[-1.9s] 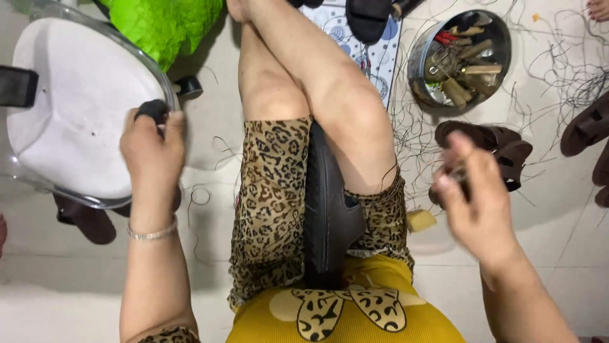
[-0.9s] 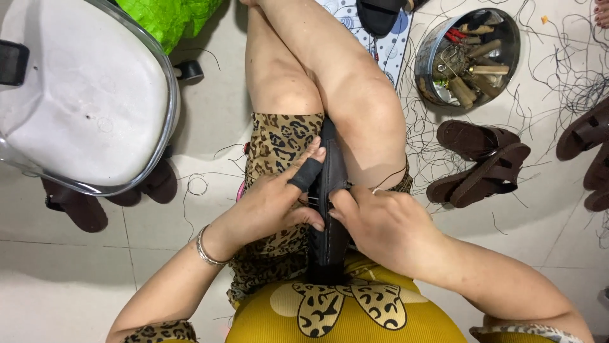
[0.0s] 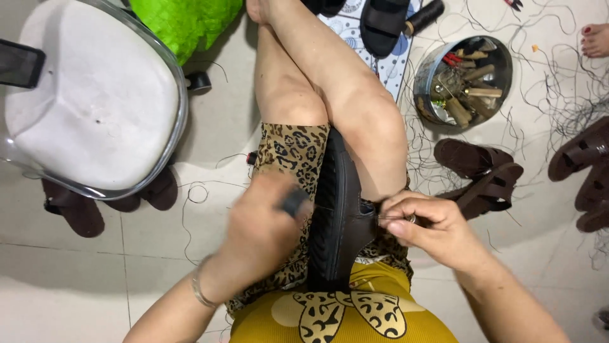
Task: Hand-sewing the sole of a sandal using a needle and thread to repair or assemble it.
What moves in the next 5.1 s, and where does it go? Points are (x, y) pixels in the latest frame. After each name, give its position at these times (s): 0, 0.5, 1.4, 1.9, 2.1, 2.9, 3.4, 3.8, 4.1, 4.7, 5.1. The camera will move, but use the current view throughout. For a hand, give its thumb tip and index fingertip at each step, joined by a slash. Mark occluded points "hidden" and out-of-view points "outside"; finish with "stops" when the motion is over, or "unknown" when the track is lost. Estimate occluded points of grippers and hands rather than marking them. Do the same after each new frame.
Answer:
sewing awl: (403, 218) (411, 194) (578, 138) (513, 160) (486, 169) (365, 210) (367, 211) (366, 213) (365, 209) (349, 200) (360, 206)
black sewing thread: (371, 206) (376, 189) (462, 163) (321, 179) (372, 184) (387, 180) stops
left hand: (306, 211)/(300, 205) (342, 256)/(332, 256) (302, 234)/(286, 256) (302, 118)/(314, 111) (254, 81)/(273, 96) (325, 236)/(328, 162) (325, 238)/(330, 163) (327, 242)/(324, 163) (331, 235)/(323, 159) (323, 222)/(306, 176) (315, 218)/(309, 208)
right hand: (397, 230)/(389, 218) (393, 200)/(392, 202) (553, 130)/(559, 120) (390, 255)/(390, 257) (390, 211)/(396, 228) (381, 225)/(353, 209) (385, 225)/(354, 212) (387, 224)/(353, 210) (387, 228)/(356, 199) (351, 203)/(351, 185) (356, 213)/(353, 188)

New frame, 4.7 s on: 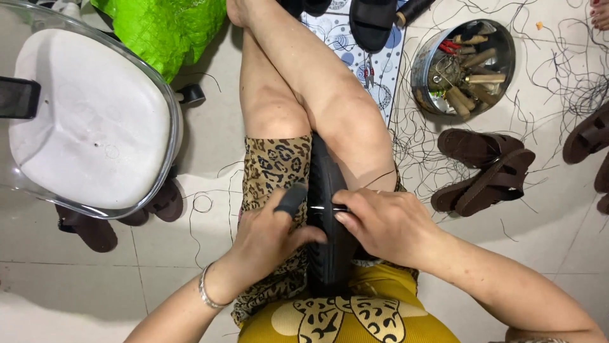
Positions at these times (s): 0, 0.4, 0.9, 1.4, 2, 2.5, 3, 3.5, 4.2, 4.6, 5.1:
dark sandal with black sole: (330, 212) (327, 219) (330, 219) (331, 222) (331, 222) (331, 222) (331, 222) (326, 223) (321, 222) (315, 226) (316, 234)
sewing awl: (341, 208) (352, 214) (352, 215) (392, 224) (523, 140) (386, 231) (375, 223) (363, 216) (337, 210) (346, 212) (390, 210)
black sewing thread: (379, 178) (376, 182) (376, 185) (364, 211) (415, 181) (378, 210) (366, 182) (367, 179) (367, 179) (363, 179) (363, 181)
left hand: (317, 231)/(296, 185) (308, 228)/(301, 219) (320, 229)/(322, 227) (290, 203)/(276, 178) (302, 237)/(282, 252) (286, 168)/(303, 160) (203, 98)/(218, 111) (314, 237)/(311, 166) (316, 229)/(306, 186) (310, 216)/(314, 213) (259, 195)/(247, 170)
right hand: (343, 211)/(342, 193) (348, 220)/(344, 195) (361, 221)/(352, 198) (379, 242)/(381, 249) (495, 133)/(494, 133) (380, 231)/(376, 234) (389, 192)/(393, 202) (376, 229)/(346, 210) (339, 216)/(342, 202) (350, 219)/(342, 197) (371, 223)/(364, 218)

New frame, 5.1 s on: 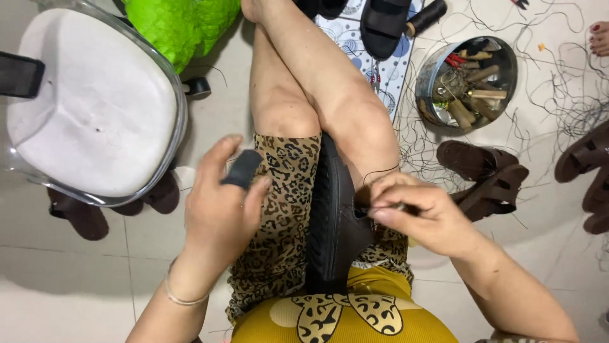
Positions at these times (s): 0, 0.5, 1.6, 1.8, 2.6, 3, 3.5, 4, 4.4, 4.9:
sewing awl: (398, 207) (360, 234) (406, 198) (491, 152) (358, 201) (358, 199) (455, 204) (373, 198) outside (409, 195)
black sewing thread: (375, 175) (366, 207) (370, 172) (383, 194) (376, 184) (315, 199) (383, 186) (371, 185) (458, 156) (370, 199)
left hand: (269, 183)/(260, 157) (324, 288)/(316, 285) (225, 83)/(241, 96) (186, 109)/(178, 110) (331, 226)/(322, 179) (302, 224)/(313, 209) (308, 191)/(307, 193) (308, 207)/(305, 185) (288, 211)/(279, 226) (314, 225)/(300, 234)
right hand: (378, 219)/(371, 213) (354, 236)/(336, 222) (395, 186)/(390, 195) (466, 154)/(475, 117) (371, 213)/(354, 193) (357, 204)/(354, 183) (450, 216)/(426, 186) (381, 200)/(375, 197) (608, 107)/outside (389, 202)/(383, 194)

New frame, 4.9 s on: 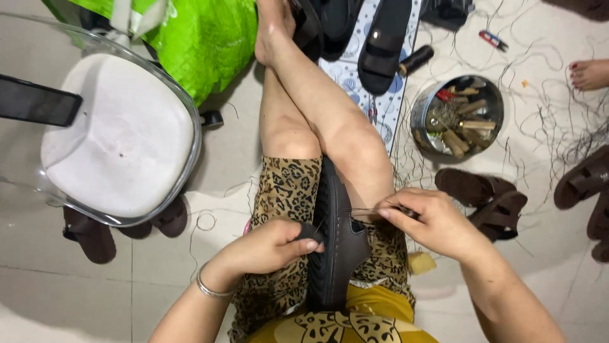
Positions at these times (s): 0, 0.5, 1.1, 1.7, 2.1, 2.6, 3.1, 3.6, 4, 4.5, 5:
dark sandal with black sole: (335, 233) (335, 233) (335, 233) (341, 224) (345, 199) (327, 209) (330, 203) (331, 202) (340, 196) (343, 200) (340, 211)
sewing awl: (402, 211) (406, 244) (444, 184) (377, 216) (374, 224) (388, 226) (363, 215) (364, 216) (377, 217) (424, 244) (420, 249)
black sewing thread: (364, 211) (365, 213) (381, 200) (387, 199) (387, 199) (387, 199) (387, 199) (381, 198) (357, 218) (384, 207) (372, 233)
left hand: (312, 237)/(299, 246) (304, 138)/(309, 134) (217, 121)/(224, 122) (343, 285)/(318, 252) (337, 258)/(328, 218) (322, 230)/(318, 170) (327, 231)/(327, 159) (328, 227)/(314, 189) (336, 227)/(332, 231) (362, 232)/(328, 166) (353, 238)/(325, 169)
right hand: (383, 216)/(378, 210) (385, 250)/(379, 244) (427, 185)/(418, 178) (362, 219)/(353, 212) (362, 221)/(353, 217) (389, 231)/(379, 210) (368, 225)/(346, 212) (359, 220)/(361, 195) (388, 222)/(373, 196) (417, 251)/(412, 260) (396, 265)/(391, 251)

